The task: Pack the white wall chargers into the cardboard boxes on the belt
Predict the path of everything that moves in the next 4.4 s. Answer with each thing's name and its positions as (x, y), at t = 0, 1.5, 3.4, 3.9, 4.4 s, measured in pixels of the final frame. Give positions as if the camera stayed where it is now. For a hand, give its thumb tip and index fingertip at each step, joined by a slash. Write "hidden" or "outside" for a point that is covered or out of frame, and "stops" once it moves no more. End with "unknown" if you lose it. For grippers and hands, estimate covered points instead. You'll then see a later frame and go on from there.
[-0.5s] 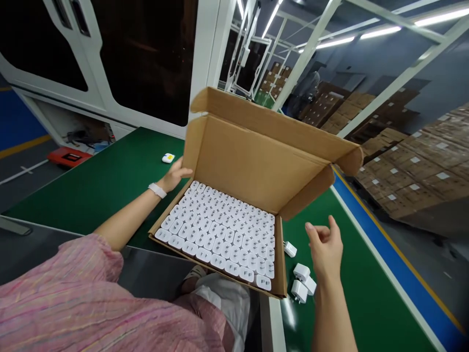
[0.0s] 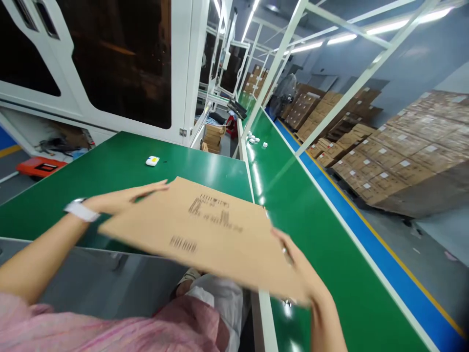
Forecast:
cardboard box full of chargers: (209, 235) (207, 190) hidden hidden hidden
left hand: (155, 196)/(164, 185) (164, 203)/(166, 186) outside unknown

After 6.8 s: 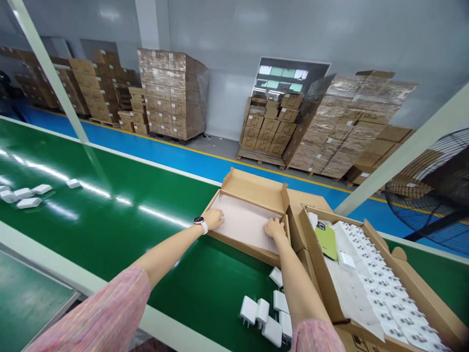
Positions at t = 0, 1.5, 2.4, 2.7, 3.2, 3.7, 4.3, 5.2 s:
cardboard box with pink liner: (248, 221) (253, 219) (240, 221) (241, 221) (241, 221) (241, 221) (238, 220) (231, 219)
bunch of three white chargers: (260, 317) (260, 317) (256, 307) (260, 320) (265, 317) (262, 309) (266, 280) (262, 215)
left hand: (226, 225)/(225, 221) (233, 243)/(237, 232) (215, 246)/(225, 238) (215, 251)/(227, 242) (217, 255)/(229, 244) (217, 255)/(229, 245) (217, 251)/(227, 242) (218, 240)/(214, 247)
right hand: (264, 228)/(269, 223) (283, 277)/(285, 271) (254, 310)/(267, 297) (263, 340)/(255, 316) (288, 327)/(283, 307) (265, 330)/(264, 299) (285, 287)/(279, 278) (277, 225)/(274, 213)

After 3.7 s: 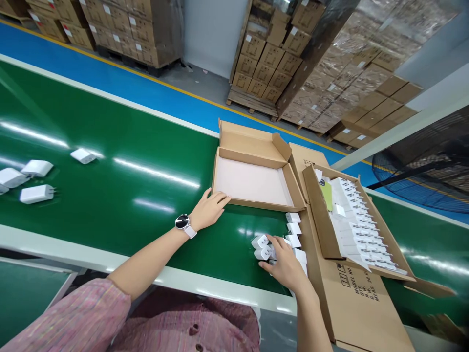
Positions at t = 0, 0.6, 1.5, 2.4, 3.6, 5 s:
cardboard box with pink liner: (254, 179) (252, 178) (242, 176) (251, 181) (246, 163) (263, 174)
bunch of three white chargers: (264, 248) (281, 234) (267, 169) (283, 169) stops
bunch of white chargers: (28, 180) (28, 180) (28, 180) (28, 180) (28, 180) (218, 240)
left hand: (222, 210)/(233, 200) (221, 207)/(231, 198) (221, 197)/(218, 203) (217, 198)/(226, 193) (212, 176)/(211, 182) (210, 234)/(214, 215)
right hand: (264, 260)/(263, 239) (290, 234)/(280, 226) (274, 178)/(272, 166) (299, 187)/(303, 174) (275, 210)/(275, 199) (217, 230)/(220, 212)

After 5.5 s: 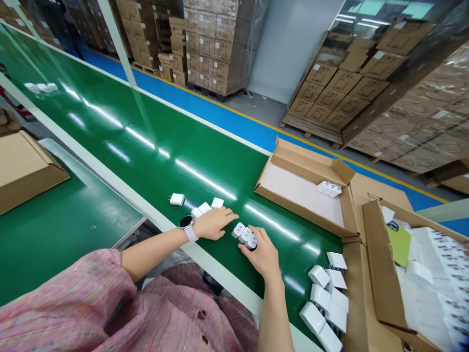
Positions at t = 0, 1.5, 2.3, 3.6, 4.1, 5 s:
bunch of white chargers: (245, 236) (251, 247) hidden (258, 192) (269, 201) (269, 201)
left hand: (223, 233)/(238, 219) (236, 251)/(237, 236) (251, 256)/(271, 228) (250, 206)/(252, 188) (267, 253)/(267, 233) (270, 276)/(278, 264)
right hand: (242, 243)/(246, 228) (266, 270)/(270, 244) unknown

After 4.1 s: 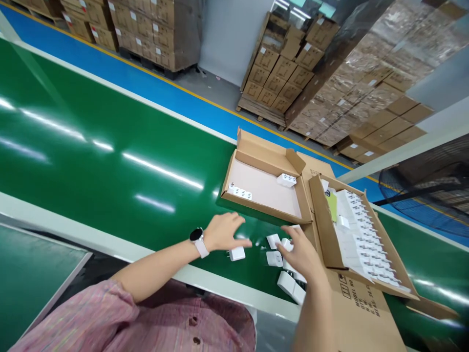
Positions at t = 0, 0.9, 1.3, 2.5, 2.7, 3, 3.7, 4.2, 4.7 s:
bunch of white chargers: hidden (251, 249) (254, 251) (282, 248) (283, 224) (266, 192) (254, 200) (264, 202) (264, 202)
left hand: (246, 242)/(242, 223) (250, 262)/(255, 248) (243, 265)/(253, 239) (245, 237)/(245, 221) (242, 229)/(241, 217) (230, 209)/(230, 187) stops
right hand: (276, 239)/(276, 228) (269, 258)/(268, 242) (280, 281)/(288, 277) (298, 239)/(275, 242) (299, 215)/(288, 217) (261, 196)/(265, 193) (258, 199)/(255, 204) (229, 194)/(228, 191) (291, 203)/(290, 200)

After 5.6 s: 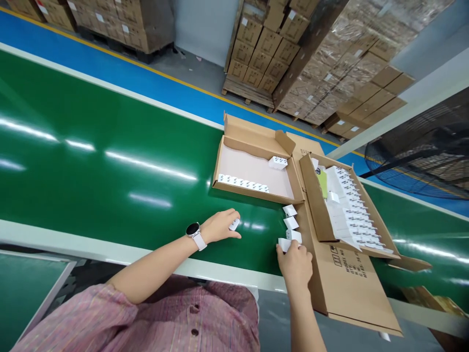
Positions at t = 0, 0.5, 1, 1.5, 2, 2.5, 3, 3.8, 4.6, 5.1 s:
bunch of white chargers: (234, 224) (239, 229) (247, 234) (250, 238) (260, 242) (268, 240) (266, 238) (293, 180) (280, 194) (280, 194)
white wall charger: (291, 223) (291, 223) (291, 223) (291, 223) (291, 223) (291, 223) (291, 223) (291, 223) (291, 223) (270, 216)
left hand: (240, 239)/(239, 224) (238, 245)/(240, 224) (245, 243)/(248, 226) (243, 253)/(251, 228) (246, 246)/(251, 222) (244, 238)/(246, 216) (243, 237)/(245, 219) (243, 229)/(243, 214) (241, 220)/(241, 208) (242, 225)/(245, 211)
right hand: (281, 246)/(288, 246) (246, 241)/(243, 225) (292, 244)/(287, 231) (285, 265)/(276, 244) (287, 266)/(285, 254) (280, 253)/(280, 245) (262, 250)/(265, 232) (287, 181)/(292, 176) (298, 200)/(298, 202) (264, 215)/(269, 207)

